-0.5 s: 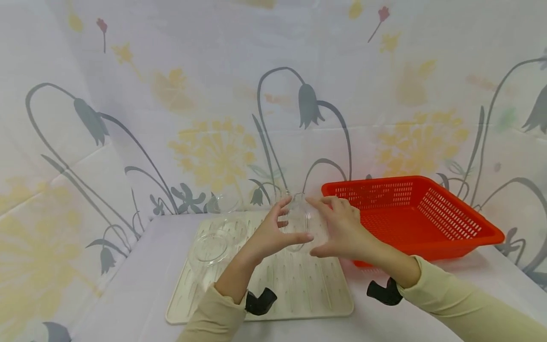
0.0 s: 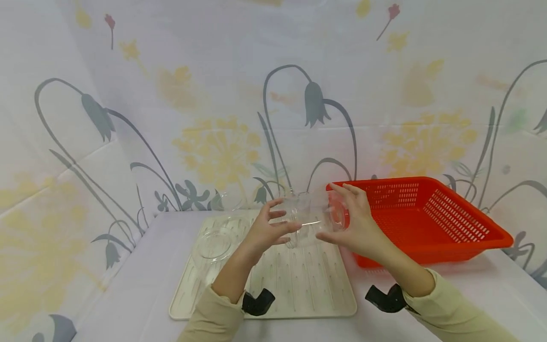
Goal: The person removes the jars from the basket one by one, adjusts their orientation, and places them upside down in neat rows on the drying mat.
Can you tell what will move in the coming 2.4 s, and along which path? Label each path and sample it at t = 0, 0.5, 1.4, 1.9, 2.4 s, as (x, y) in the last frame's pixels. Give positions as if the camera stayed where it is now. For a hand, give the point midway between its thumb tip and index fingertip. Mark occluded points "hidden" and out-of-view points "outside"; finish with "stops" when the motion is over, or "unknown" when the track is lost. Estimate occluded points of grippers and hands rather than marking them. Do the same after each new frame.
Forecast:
left hand: (294, 210) (288, 210) (287, 215) (266, 209) unknown
right hand: (324, 210) (338, 209) (328, 208) (320, 223) unknown

